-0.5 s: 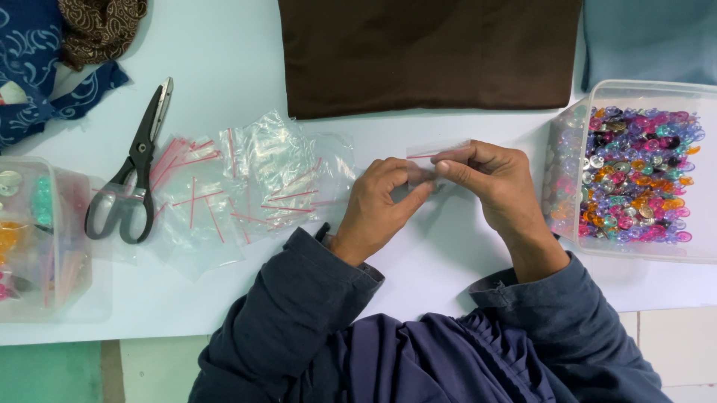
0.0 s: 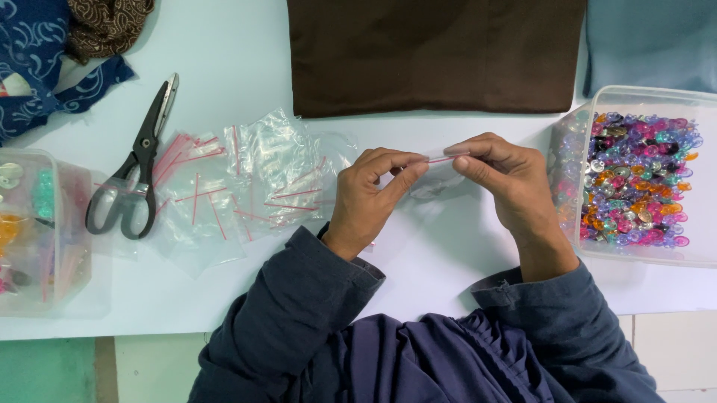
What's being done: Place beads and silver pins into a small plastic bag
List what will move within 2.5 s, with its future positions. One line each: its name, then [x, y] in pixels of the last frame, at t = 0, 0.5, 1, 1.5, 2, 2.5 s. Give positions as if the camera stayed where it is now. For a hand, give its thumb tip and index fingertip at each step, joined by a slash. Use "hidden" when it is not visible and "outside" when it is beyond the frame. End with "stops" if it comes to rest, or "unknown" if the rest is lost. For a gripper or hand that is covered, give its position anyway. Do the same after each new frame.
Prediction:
left hand: [427, 168]/[424, 161] [420, 164]/[417, 160] [422, 166]/[421, 168] [423, 167]/[419, 168] [436, 182]/[432, 179] [431, 178]/[427, 177]
right hand: [451, 161]/[451, 150] [457, 157]/[459, 150] [457, 157]/[458, 155] [459, 158]/[457, 150] [443, 176]/[444, 171] [463, 164]/[462, 159]

